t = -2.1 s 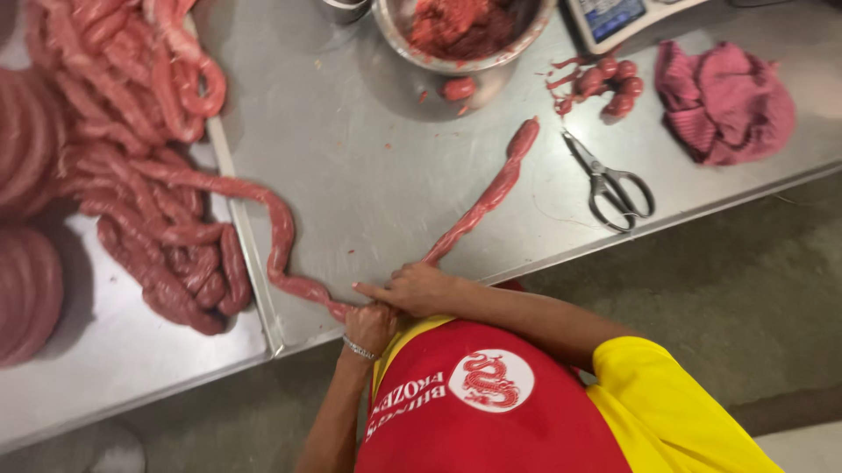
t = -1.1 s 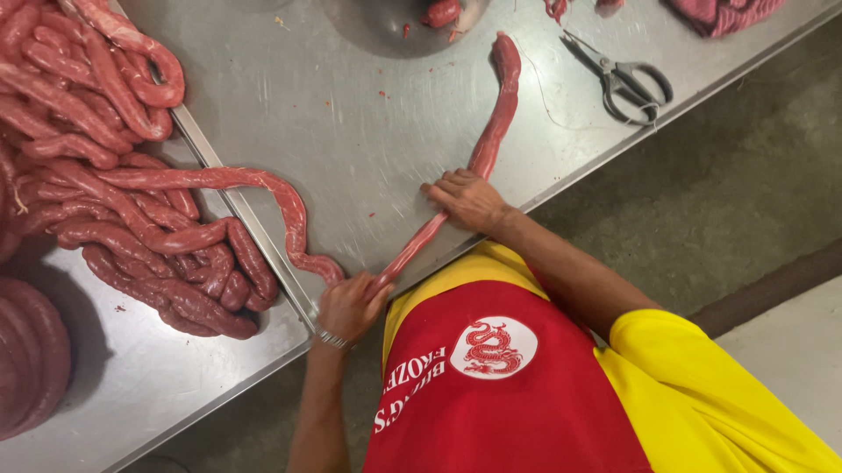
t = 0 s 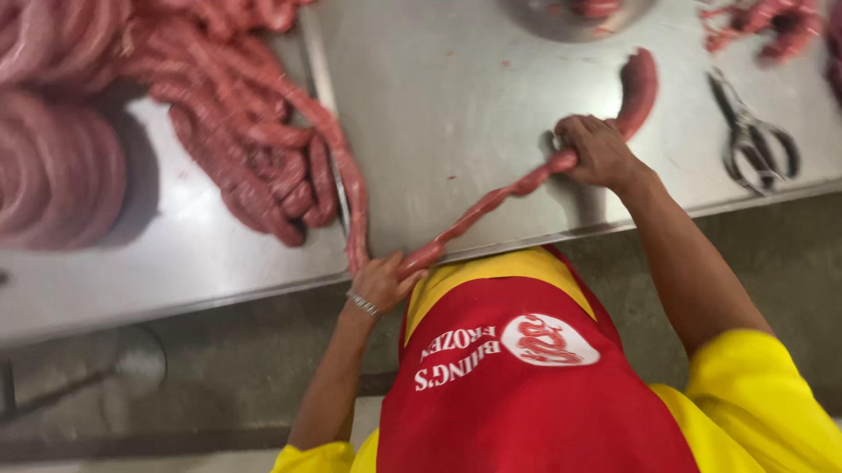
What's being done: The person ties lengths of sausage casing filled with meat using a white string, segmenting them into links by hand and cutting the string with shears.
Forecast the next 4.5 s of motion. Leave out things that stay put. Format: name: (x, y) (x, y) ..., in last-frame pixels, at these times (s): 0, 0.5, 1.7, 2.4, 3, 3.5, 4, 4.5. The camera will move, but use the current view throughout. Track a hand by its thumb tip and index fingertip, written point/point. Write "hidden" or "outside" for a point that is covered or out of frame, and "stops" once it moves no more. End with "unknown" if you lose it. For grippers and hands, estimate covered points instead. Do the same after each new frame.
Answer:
long red sausage strand: (424, 256) (376, 253) (407, 260) (446, 225) (433, 253) (436, 254) (437, 253) (430, 255)
left hand: (424, 274)/(401, 265) (427, 262)/(418, 264) (405, 266)/(398, 262) (441, 244)/(435, 239) (490, 215)/(471, 213) (491, 212)/(474, 213) stops
right hand: (553, 172)/(553, 133) (423, 263)/(392, 231) (482, 203)/(482, 188) (479, 211)/(473, 166) (464, 136)/(464, 128) outside unknown

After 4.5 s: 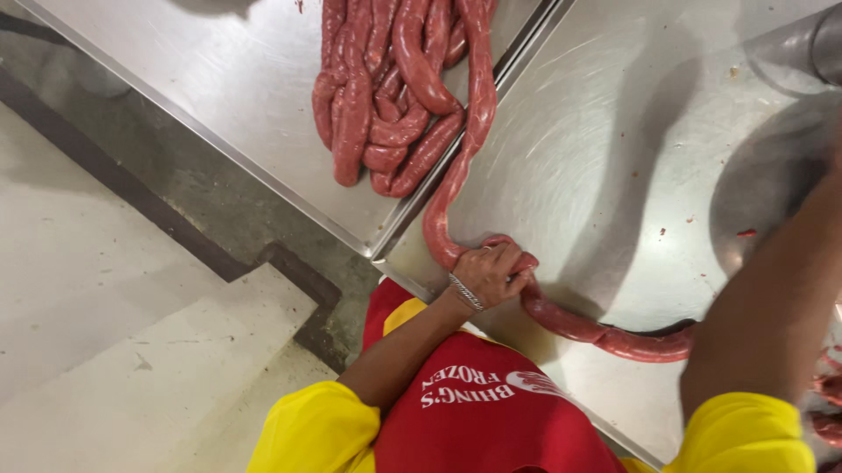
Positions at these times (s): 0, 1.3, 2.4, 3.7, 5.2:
long red sausage strand: (447, 250) (551, 271) (571, 290) (620, 325) (615, 258)
left hand: (528, 271)/(514, 254) (535, 158)/(541, 163) (447, 223)/(442, 182) (565, 129)/(582, 107) (542, 303)/(559, 232)
right hand: (819, 97)/(824, 85) (581, 333)/(578, 302) (643, 344)/(650, 304) (641, 444)/(660, 413) (770, 203)/(792, 191)

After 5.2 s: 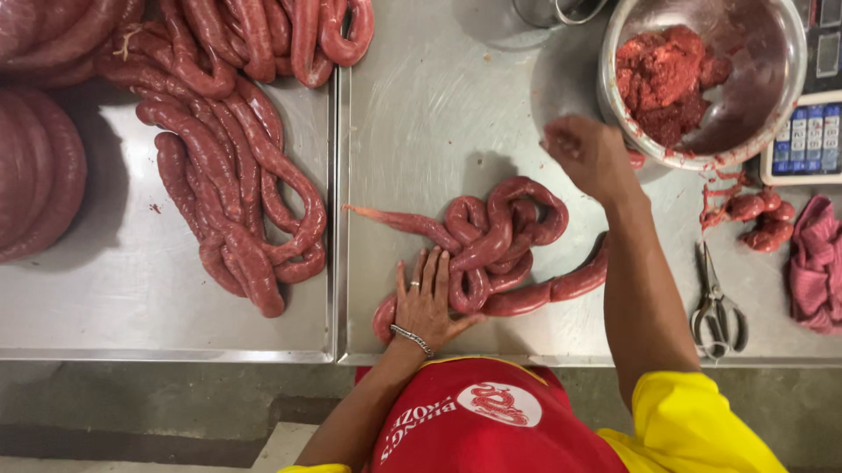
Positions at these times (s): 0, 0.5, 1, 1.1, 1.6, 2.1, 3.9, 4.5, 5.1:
long red sausage strand: (497, 243) (512, 259) (481, 241) (456, 255) (475, 230) (496, 233) (521, 241) (513, 258) (488, 255)
left hand: (476, 314)/(443, 253) (478, 296)/(458, 237) (434, 284)/(428, 211) (429, 279)/(420, 210) (440, 313)/(421, 250) (425, 284)/(421, 251) (490, 307)/(489, 276) (481, 320)/(485, 286) (507, 338)/(504, 319)

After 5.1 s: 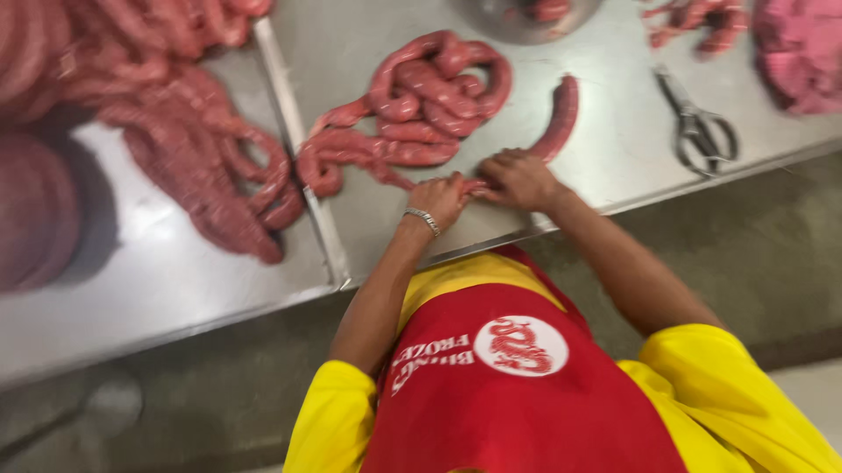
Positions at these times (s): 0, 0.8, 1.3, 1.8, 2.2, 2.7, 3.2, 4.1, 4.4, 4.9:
long red sausage strand: (414, 118) (412, 107) (427, 104) (446, 94) (435, 102) (435, 97) (443, 91) (414, 110) stops
white string: hidden hidden (712, 203) (822, 174) (706, 178) (585, 262) (661, 261) (583, 264) (566, 281) (575, 271)
left hand: (467, 197)/(459, 181) (492, 227)/(481, 206) (507, 213)/(484, 178) (559, 160)/(557, 182) (571, 168)/(557, 183) (549, 181)/(544, 199) (549, 185)/(548, 177) (521, 175)/(521, 193) (514, 160)/(531, 179) (520, 177)/(512, 196)
right hand: (477, 195)/(486, 174) (527, 212)/(538, 191) (768, 222)/(756, 237) (654, 207)/(667, 168) (571, 226)/(560, 186) (602, 310)/(599, 313) (678, 280)/(666, 277) (629, 300)/(620, 299) (605, 324)/(604, 333) (510, 203)/(493, 167)

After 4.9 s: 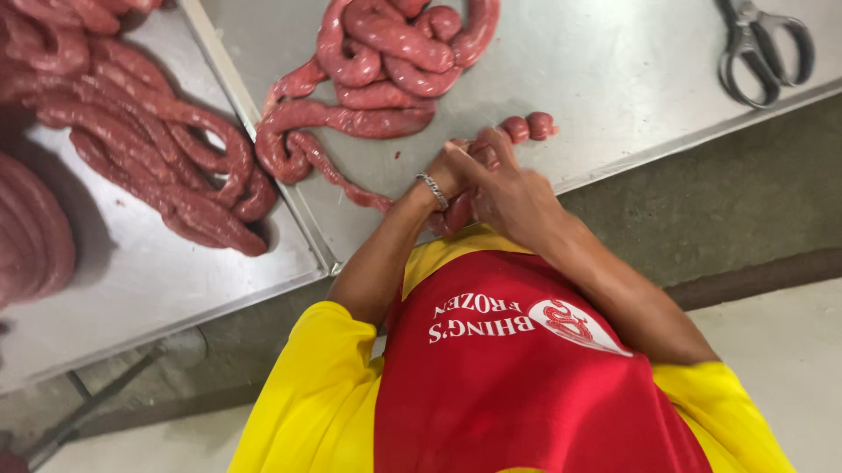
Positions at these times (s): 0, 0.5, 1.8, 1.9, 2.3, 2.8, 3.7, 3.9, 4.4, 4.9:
white string: (583, 234) (587, 230) (554, 215) (597, 252) (633, 201) (543, 191) (568, 167) (575, 183) (595, 223) (613, 211)
left hand: (503, 147)/(499, 167) (511, 143)/(513, 164) (497, 145)/(500, 165) (490, 139)/(498, 159) (494, 160)/(501, 151) (491, 144)/(486, 172) (486, 166)/(491, 167) (487, 149)/(484, 169) (483, 153)/(486, 171) (471, 152)/(476, 167)
right hand: (489, 189)/(461, 153) (597, 268)/(595, 269) (610, 289)/(604, 291) (667, 318)/(660, 310) (754, 183)/(744, 184) (579, 228)/(562, 216) (703, 123)/(709, 89) (503, 171)/(472, 130) (637, 259)/(631, 258) (709, 239)/(706, 242)

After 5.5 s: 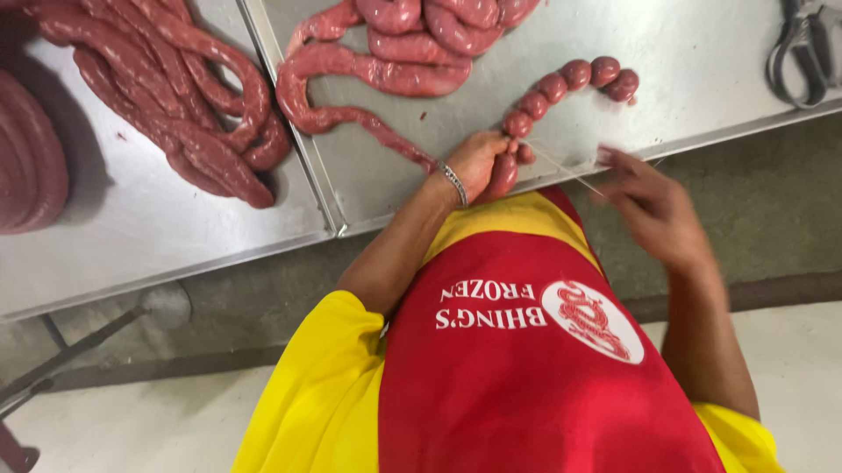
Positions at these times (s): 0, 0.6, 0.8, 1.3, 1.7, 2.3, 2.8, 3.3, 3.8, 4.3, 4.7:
long red sausage strand: (401, 55) (408, 60) (402, 71) (407, 63) (409, 61) (398, 72) (395, 64) (399, 57) (407, 53) (405, 51) (398, 52)
white string: (568, 173) (612, 246) (664, 217) (637, 204) (610, 192) (558, 168) (572, 218) (662, 204) (668, 185) (677, 156) (581, 160)
left hand: (508, 143)/(510, 157) (504, 135)/(504, 145) (508, 143)/(513, 161) (495, 134)/(497, 151) (544, 157)/(544, 156) (520, 115)/(534, 122) (517, 129)/(522, 144) (513, 125)/(520, 146) (512, 139)/(515, 152) (503, 133)/(517, 142) (517, 114)/(529, 117)
right hand: (614, 199)/(599, 195) (660, 285)/(670, 298) (777, 237)/(754, 243) (592, 155)/(591, 64) (556, 156)/(579, 55) (569, 232)/(550, 206) (637, 276)/(632, 269) (800, 193)/(781, 194) (584, 106)/(600, 55) (568, 159)/(566, 94) (625, 191)/(619, 176)

